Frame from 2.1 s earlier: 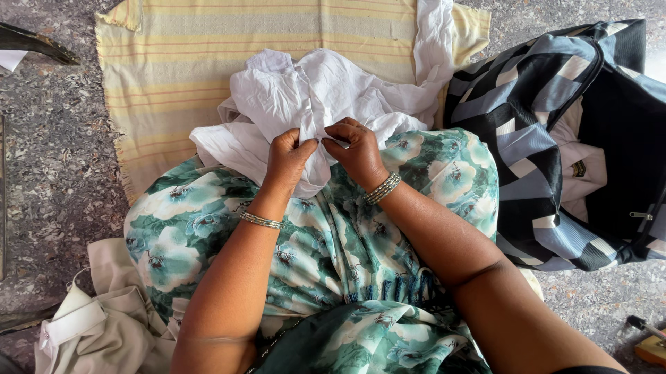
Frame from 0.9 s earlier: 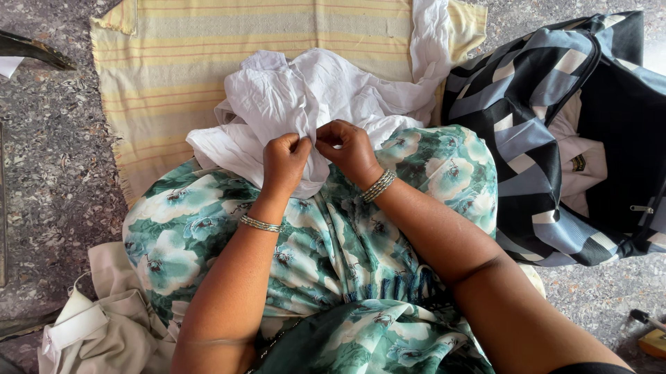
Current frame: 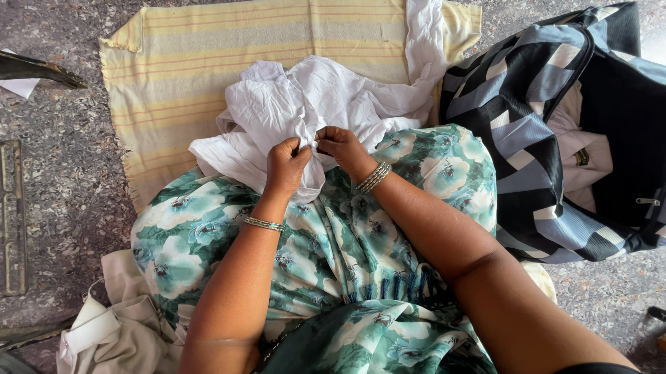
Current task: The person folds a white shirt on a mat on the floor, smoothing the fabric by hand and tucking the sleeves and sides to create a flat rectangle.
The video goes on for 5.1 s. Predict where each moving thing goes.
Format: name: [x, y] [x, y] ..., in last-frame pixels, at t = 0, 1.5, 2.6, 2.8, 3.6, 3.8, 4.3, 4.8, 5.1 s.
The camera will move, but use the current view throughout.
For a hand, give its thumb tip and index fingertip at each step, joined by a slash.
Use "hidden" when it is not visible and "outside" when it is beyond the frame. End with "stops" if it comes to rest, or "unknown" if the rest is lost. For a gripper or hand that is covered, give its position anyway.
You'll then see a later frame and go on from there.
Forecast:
left hand: [308, 149]/[300, 160] [290, 148]/[289, 140] [299, 157]/[293, 155] [294, 146]/[287, 148] [322, 184]/[310, 171] [326, 182]/[311, 171] [329, 189]/[313, 183] [312, 146]/[310, 142] [319, 154]/[315, 151]
right hand: [317, 143]/[312, 140] [349, 80]/[349, 68] [354, 115]/[360, 100] [350, 107]/[362, 98] [365, 111]/[372, 97] [363, 97]/[364, 89] [345, 149]/[347, 139] [337, 156]/[336, 146] [325, 155]/[328, 147]

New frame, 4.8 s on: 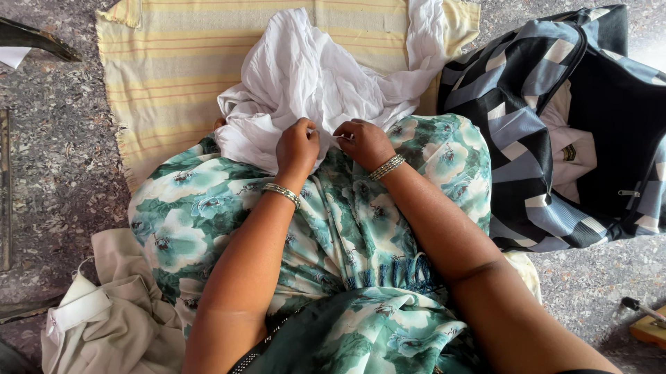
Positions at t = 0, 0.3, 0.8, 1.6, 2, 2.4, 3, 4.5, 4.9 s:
right hand: [340, 141]/[339, 132] [327, 141]/[330, 133] [329, 127]/[326, 125] [328, 136]/[329, 127] [323, 132]/[331, 123] [319, 133]/[324, 124] [322, 129]/[320, 125] [321, 139]/[321, 135] [317, 140]/[321, 132]

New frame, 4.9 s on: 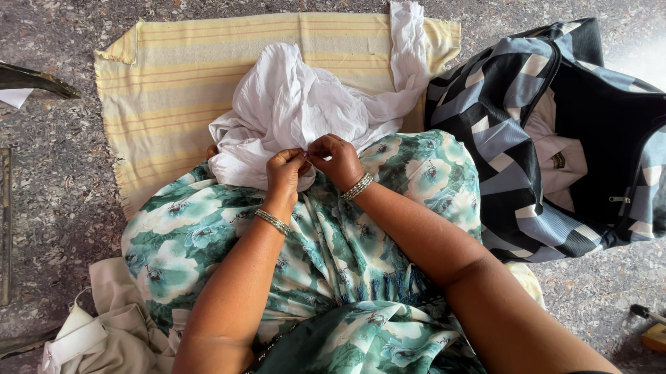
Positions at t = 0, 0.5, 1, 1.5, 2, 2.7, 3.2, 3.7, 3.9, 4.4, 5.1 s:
white shirt: [300, 114] [297, 113] [283, 106] [283, 106] [292, 101] [296, 112] [290, 116] [299, 127] stops
left hand: [304, 153]/[306, 153] [306, 148]/[309, 149] [313, 144]/[302, 139] [294, 136]/[288, 130] [289, 135]/[285, 134] [245, 122]/[243, 120] [289, 192]/[280, 174] [319, 215]/[304, 209] [314, 197]/[312, 194] [310, 212]/[303, 210] [300, 181]/[300, 183]
right hand: [309, 157]/[313, 149] [315, 140]/[312, 142] [322, 59]/[322, 53] [332, 125]/[325, 116] [322, 145]/[325, 137] [369, 131]/[369, 108] [362, 176]/[368, 167] [320, 197]/[320, 181] [320, 209]/[321, 191] [324, 175]/[325, 172] [310, 180]/[311, 175]

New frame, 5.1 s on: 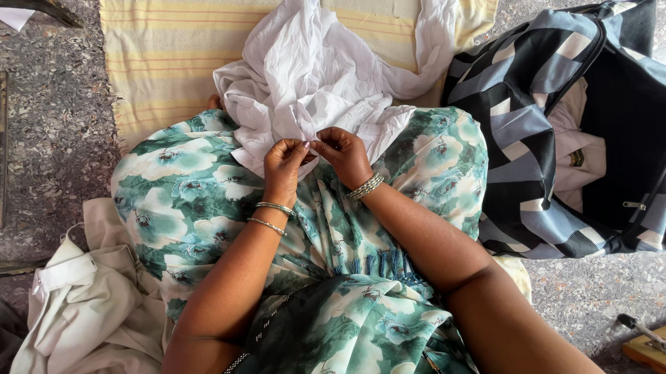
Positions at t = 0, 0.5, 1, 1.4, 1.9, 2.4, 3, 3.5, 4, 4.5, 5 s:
white shirt: [310, 86] [309, 84] [310, 83] [307, 83] [308, 83] [309, 82] [306, 81] [307, 77] [303, 73] [292, 62] [294, 65]
left hand: [306, 145]/[305, 148] [308, 147]/[306, 146] [305, 143]/[306, 143] [307, 144]/[308, 144] [308, 144]/[309, 144] [307, 143]/[308, 143] [305, 146]/[308, 145] [297, 127]/[301, 128] [329, 124]/[318, 110] [325, 92]/[314, 88] [313, 103]/[310, 96]
right hand: [316, 145]/[317, 141] [318, 143]/[319, 137] [316, 144]/[321, 135] [317, 144]/[322, 136] [316, 146]/[318, 141] [317, 149]/[316, 143] [311, 153]/[314, 144] [310, 148]/[315, 128] [335, 55]/[335, 48] [321, 20]/[319, 17] [328, 83]/[320, 70]

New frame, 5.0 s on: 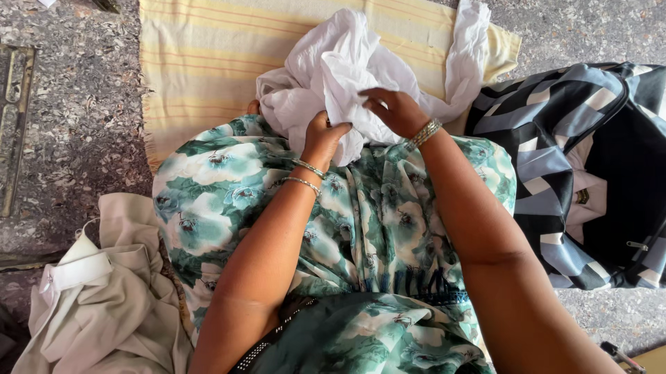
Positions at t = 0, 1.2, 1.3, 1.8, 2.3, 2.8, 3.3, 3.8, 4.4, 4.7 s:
white shirt: [335, 85] [342, 89] [341, 89] [345, 92] stops
left hand: [349, 124]/[345, 116] [359, 133]/[362, 131] [362, 136]/[359, 134] [351, 134]/[346, 135] [349, 132]/[349, 132] [350, 130]/[350, 132] [352, 133]/[351, 133] [348, 131]/[348, 131] [343, 130]/[342, 132] [342, 135]/[343, 137]
right hand: [368, 106]/[360, 93] [367, 135]/[364, 130] [363, 138]/[362, 131] [387, 115]/[386, 117] [358, 133]/[358, 126] [364, 133]/[362, 128] [361, 133]/[363, 131] [358, 132]/[365, 127] [358, 135]/[354, 131] [350, 142]/[353, 138]

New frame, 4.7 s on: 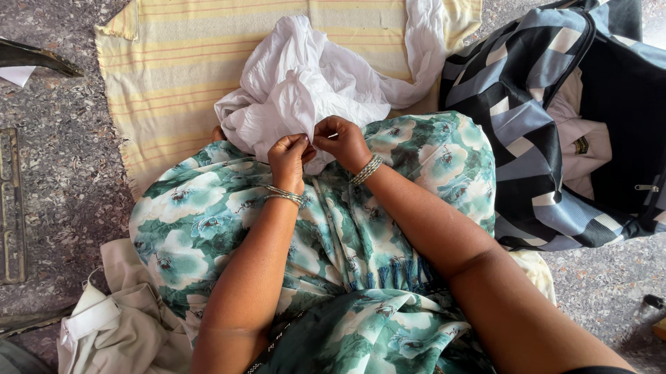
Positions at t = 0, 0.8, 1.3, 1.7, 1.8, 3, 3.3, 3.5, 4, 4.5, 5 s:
white shirt: [302, 90] [300, 91] [305, 106] [312, 118] [313, 124] [330, 137] [343, 155] [342, 154] [342, 161] [347, 159] [343, 149]
left hand: [305, 136]/[306, 137] [302, 137]/[305, 137] [362, 188]/[365, 185] [294, 127]/[284, 118] [309, 139]/[299, 123] [307, 136]/[311, 123] [296, 136]/[304, 169] [303, 142]/[314, 164] [301, 143]/[316, 160] [317, 152]/[315, 143] [291, 132]/[295, 112]
right hand: [314, 140]/[316, 136] [313, 134]/[310, 131] [330, 122]/[350, 89] [319, 195]/[300, 190] [316, 210]/[299, 205] [376, 136]/[392, 91] [393, 115]/[382, 105] [403, 121]/[402, 88] [412, 122]/[399, 117] [418, 119]/[394, 120] [414, 114]/[437, 73]

